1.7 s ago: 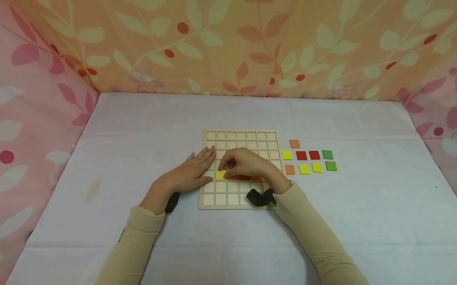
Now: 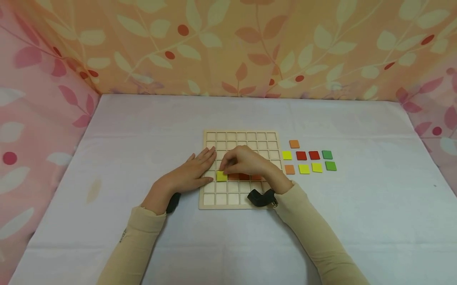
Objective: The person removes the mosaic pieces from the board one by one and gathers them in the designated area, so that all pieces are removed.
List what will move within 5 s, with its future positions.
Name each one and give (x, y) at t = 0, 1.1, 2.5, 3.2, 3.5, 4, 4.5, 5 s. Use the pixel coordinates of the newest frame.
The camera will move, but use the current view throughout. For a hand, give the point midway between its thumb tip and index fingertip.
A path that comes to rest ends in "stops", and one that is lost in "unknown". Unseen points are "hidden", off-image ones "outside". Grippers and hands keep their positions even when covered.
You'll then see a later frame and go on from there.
yellow square tile: (222, 177) (256, 182) (296, 183) stops
right hand: (221, 173) (257, 178) (297, 181) (297, 180) (297, 181) (297, 180) (296, 180) (276, 178)

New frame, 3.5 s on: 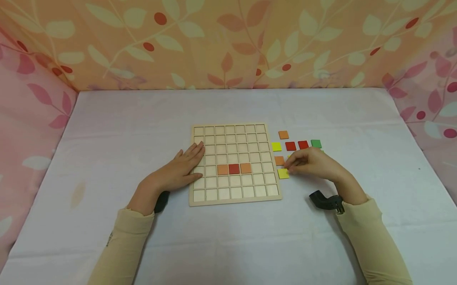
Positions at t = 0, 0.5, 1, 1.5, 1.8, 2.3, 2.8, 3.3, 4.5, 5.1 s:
right hand: (287, 172) (287, 171) (286, 171) (266, 170) (254, 167) (233, 163) (224, 165) (221, 168) stops

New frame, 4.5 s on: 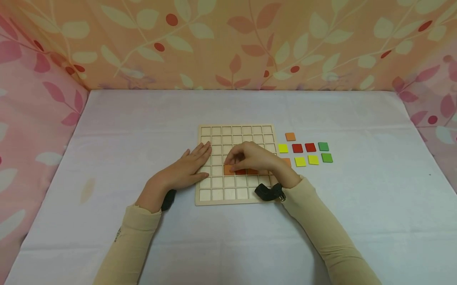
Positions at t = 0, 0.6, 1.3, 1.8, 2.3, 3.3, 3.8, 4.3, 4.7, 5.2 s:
orange square tile: (229, 170) (229, 170) (230, 168) (231, 167) (240, 166) (270, 168) (286, 169) (302, 170) (306, 173) (305, 174)
right hand: (227, 168) (228, 169) (229, 167) (232, 164) (241, 163) (271, 166) (288, 167) (303, 168) (306, 170) (306, 171)

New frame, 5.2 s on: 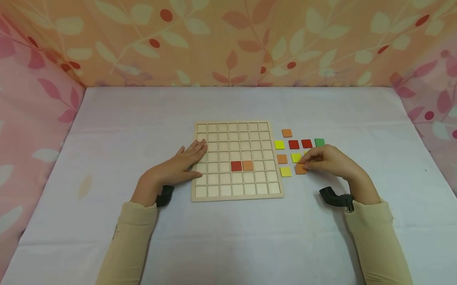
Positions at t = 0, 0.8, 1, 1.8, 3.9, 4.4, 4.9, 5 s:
right hand: (302, 167) (303, 167) (302, 167) (299, 164) (235, 168) stops

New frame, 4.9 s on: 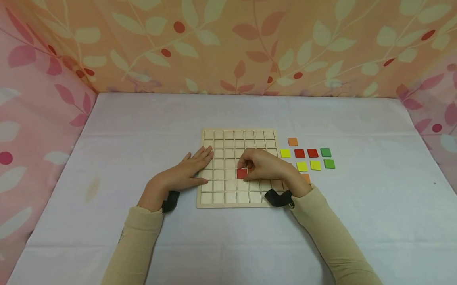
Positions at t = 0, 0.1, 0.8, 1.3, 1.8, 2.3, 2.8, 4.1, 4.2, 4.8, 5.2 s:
red square tile: (242, 173) (242, 173) (241, 173) (241, 173) (241, 173) (244, 167) (246, 166) (271, 175) (272, 175) (283, 176) (289, 176)
right hand: (241, 175) (241, 175) (241, 174) (240, 175) (240, 176) (243, 168) (246, 164) (272, 173) (273, 174) (284, 174) (291, 175)

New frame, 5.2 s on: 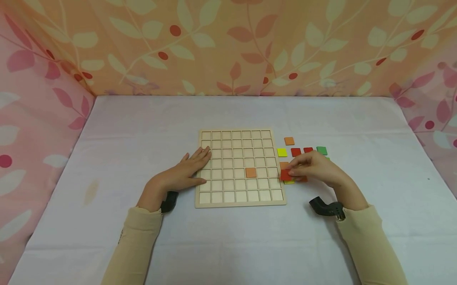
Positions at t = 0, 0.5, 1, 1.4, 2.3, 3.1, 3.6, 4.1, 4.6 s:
red square tile: (286, 175) (295, 175) (302, 175) (310, 174) (316, 177) stops
right hand: (288, 174) (295, 174) (305, 173) (311, 173) (318, 174) (319, 174) (320, 173) (319, 173) (314, 170)

